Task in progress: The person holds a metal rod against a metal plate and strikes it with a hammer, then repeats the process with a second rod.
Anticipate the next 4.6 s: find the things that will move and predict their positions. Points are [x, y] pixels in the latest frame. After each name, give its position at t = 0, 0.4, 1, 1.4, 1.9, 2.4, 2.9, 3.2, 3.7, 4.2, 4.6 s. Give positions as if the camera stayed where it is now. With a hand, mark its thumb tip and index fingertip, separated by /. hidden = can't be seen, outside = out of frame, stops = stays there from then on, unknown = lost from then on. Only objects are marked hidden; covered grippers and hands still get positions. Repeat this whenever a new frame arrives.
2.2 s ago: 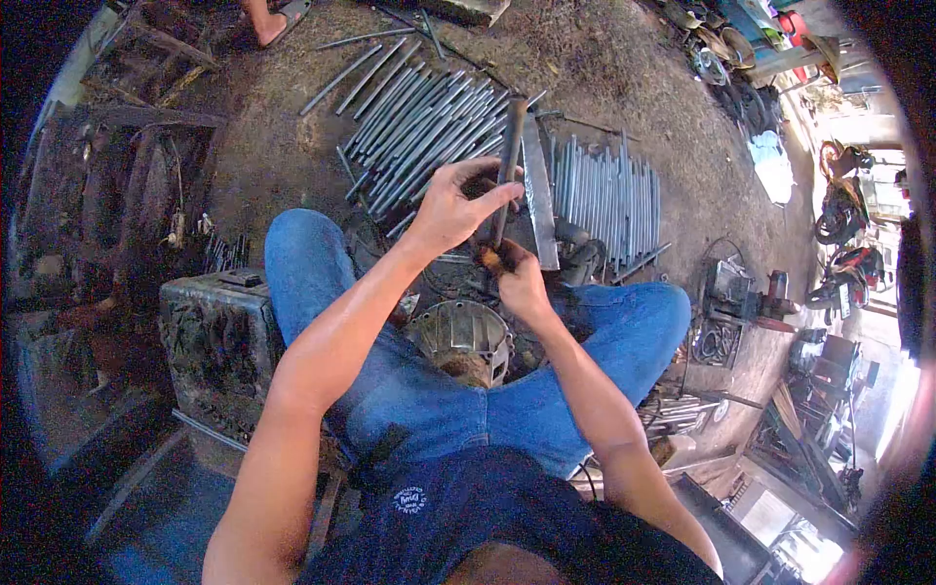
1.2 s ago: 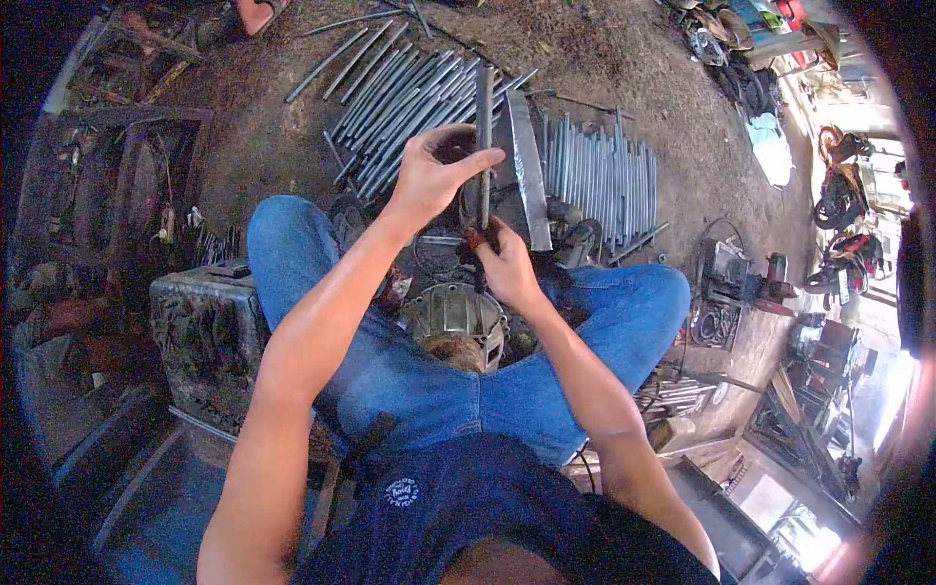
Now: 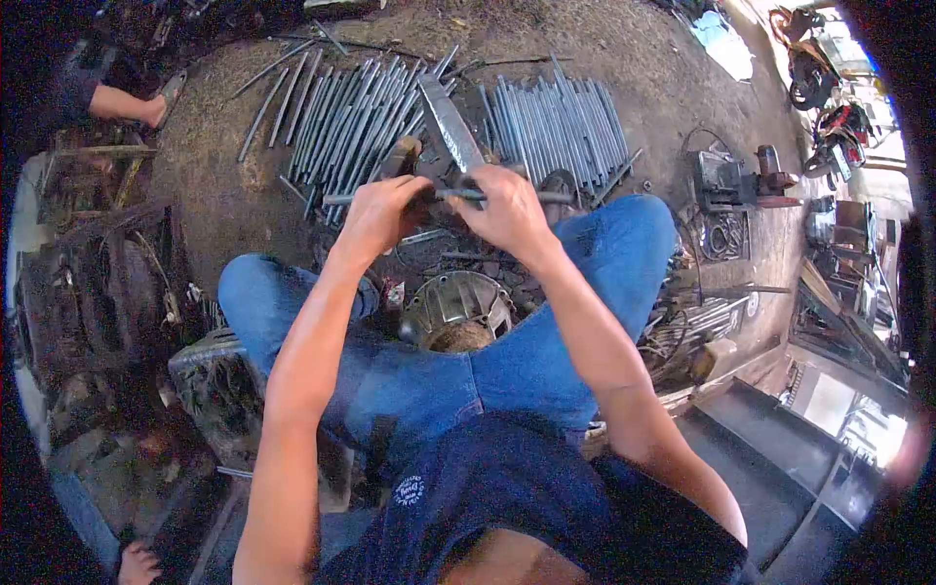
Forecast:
gray metal rod: [446, 195] [442, 113] [494, 142] [492, 146] [482, 138] [482, 140] [479, 142] [477, 145] stops
left hand: [413, 211]/[427, 183] [404, 168]/[389, 155] [436, 196]/[437, 193] [449, 202]/[443, 188] [439, 192]/[442, 189] [443, 198]/[439, 188] [439, 193]/[442, 189] [443, 197]/[441, 194] [436, 193]/[438, 194] [442, 197]/[440, 193] [445, 204]/[446, 195]
right hand: [452, 199]/[468, 184] [449, 203]/[456, 195] [486, 147]/[466, 146] [482, 147]/[472, 150] [482, 153]/[465, 147] [476, 152]/[468, 149] [474, 155]/[462, 148] [472, 156]/[462, 148] [466, 150]/[460, 149] stops

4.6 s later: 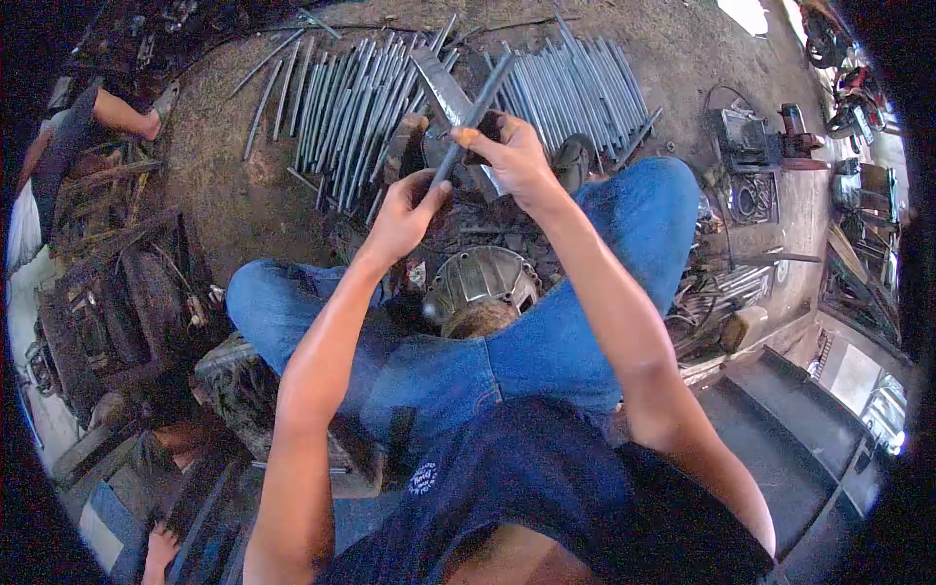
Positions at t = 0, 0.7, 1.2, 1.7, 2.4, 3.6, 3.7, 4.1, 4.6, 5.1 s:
gray metal rod: [469, 124] [468, 119] [460, 127] [421, 142] [422, 160] [426, 158] [428, 158] [429, 169] stops
hammer with black wrapped handle: hidden hidden [523, 144] [530, 147] [549, 174] [503, 172] [509, 166] [497, 163] [496, 81] [491, 159]
left hand: [449, 189]/[450, 178] [447, 183]/[449, 176] [433, 183]/[427, 175] [416, 182]/[410, 187] [414, 196]/[404, 200] [411, 196]/[410, 211] [411, 195]/[412, 208] [413, 207]/[413, 225] stops
right hand: [457, 134]/[456, 130] [470, 129]/[460, 126] [530, 87]/[523, 93] [545, 111]/[522, 133] [521, 174]/[525, 183] [488, 189]/[489, 194] [494, 181]/[494, 187] [505, 145]/[493, 187] [514, 60]/[499, 93] [502, 143]/[491, 186]

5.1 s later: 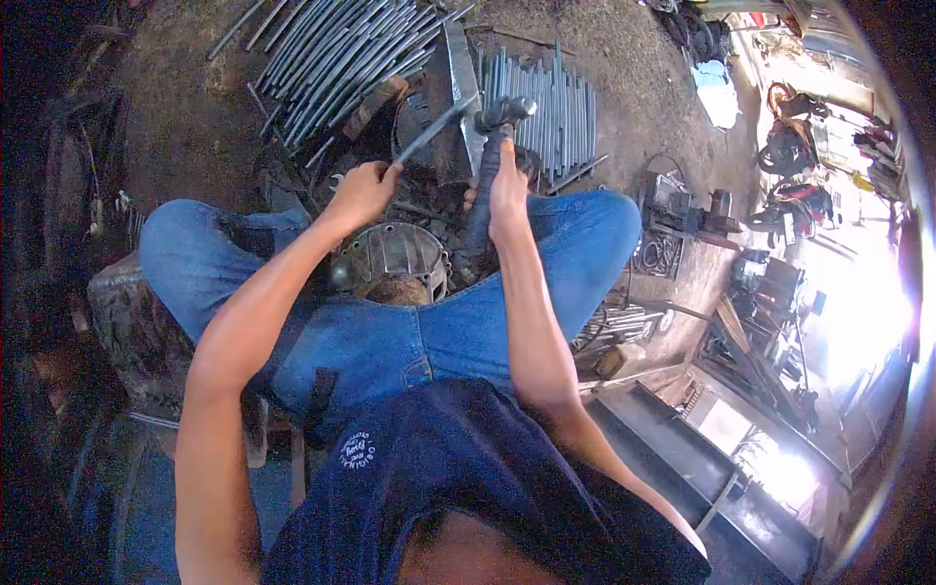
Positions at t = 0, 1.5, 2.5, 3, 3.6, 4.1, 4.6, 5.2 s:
hammer with black wrapped handle: [494, 146] [498, 123] [501, 135] [523, 144] [519, 156] [650, 124] [519, 167] [587, 113]
right hand: [513, 138]/[483, 170] [518, 115]/[494, 146] [520, 125]/[484, 148] [545, 135]/[507, 165] [541, 149]/[505, 176] [708, 96]/[638, 101] [541, 162]/[502, 188] [628, 106]/[564, 106]

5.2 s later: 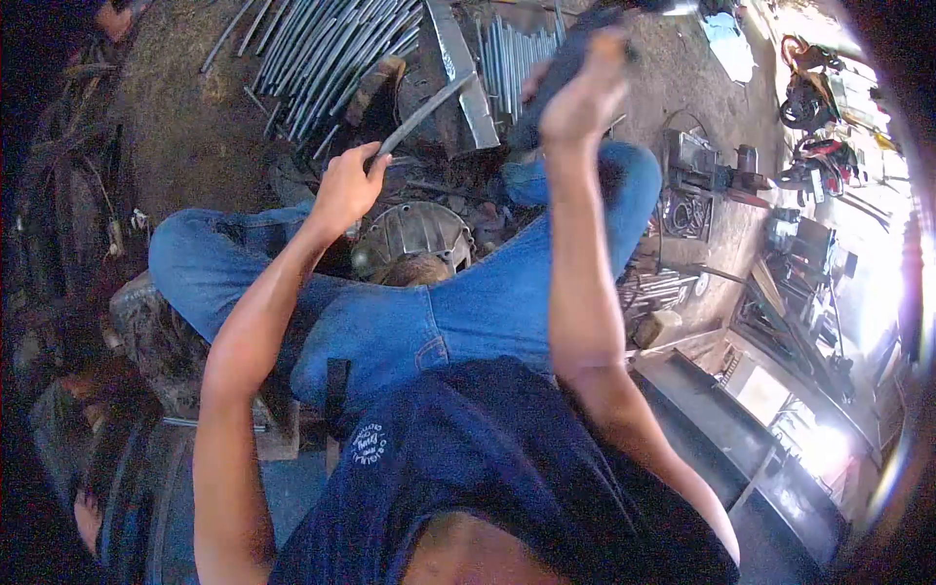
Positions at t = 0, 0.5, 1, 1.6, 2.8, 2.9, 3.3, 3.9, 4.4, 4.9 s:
hammer with black wrapped handle: [573, 56] [496, 140] [516, 85] [543, 96] [500, 143] [505, 135] [584, 67] [501, 125] [506, 112] [540, 107]
left hand: [386, 155]/[372, 145] [383, 159]/[373, 156] [385, 156]/[374, 157] [385, 160]/[370, 153] [384, 162]/[372, 161] [384, 161]/[371, 165] [386, 161]/[374, 160] [391, 166]/[375, 159] [384, 158]/[373, 152] [388, 159]/[381, 159]
right hand: [619, 42]/[549, 53] [509, 130]/[486, 164] [527, 84]/[510, 114] [570, 86]/[530, 121] [503, 137]/[481, 165] [519, 121]/[491, 152] [613, 63]/[548, 77] [522, 117]/[490, 151] [526, 101]/[487, 130] [568, 93]/[527, 124]

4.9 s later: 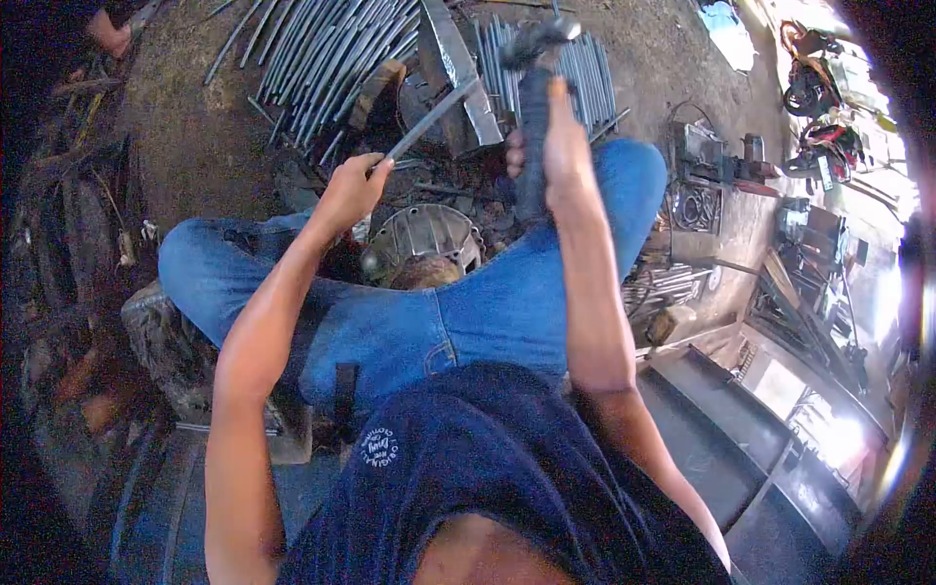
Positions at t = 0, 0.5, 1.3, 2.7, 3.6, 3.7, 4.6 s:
hammer with black wrapped handle: [535, 99] [506, 114] [510, 85] [504, 132] [496, 133] [509, 123] [499, 132]
right hand: [562, 83]/[524, 117] [523, 99]/[490, 137] [531, 81]/[504, 117] [519, 119]/[492, 161] [509, 123]/[486, 160] [531, 108]/[500, 150] [513, 122]/[485, 161]

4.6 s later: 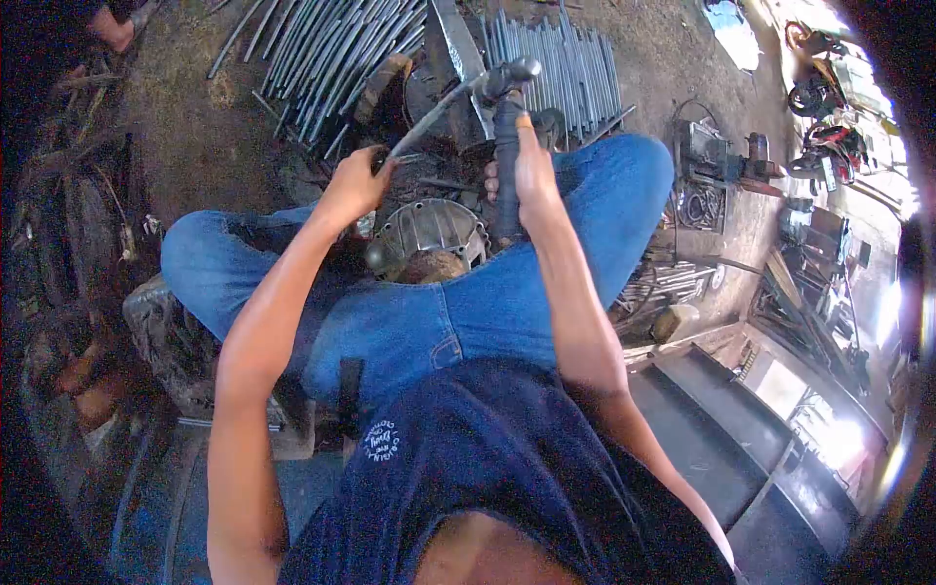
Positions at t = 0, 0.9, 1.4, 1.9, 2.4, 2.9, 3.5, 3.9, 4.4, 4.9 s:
hammer with black wrapped handle: [507, 126] [513, 132] [503, 101] [516, 134] [514, 100] [521, 120] [520, 105] [535, 105] [521, 116] [584, 83]
left hand: [397, 159]/[378, 148] [394, 150]/[382, 144] [396, 155]/[384, 149] [394, 151]/[383, 153] [398, 148]/[387, 145] [394, 157]/[375, 150] [401, 148]/[390, 157] [400, 159]/[392, 165] [395, 155]/[380, 150] [396, 156]/[388, 148]
right hand: [522, 116]/[494, 155] [531, 123]/[503, 161] [524, 92]/[508, 123] [537, 122]/[499, 155] [532, 91]/[501, 122] [543, 107]/[510, 144] [546, 92]/[508, 133] [560, 94]/[524, 133] [551, 104]/[509, 141] [620, 68]/[558, 108]

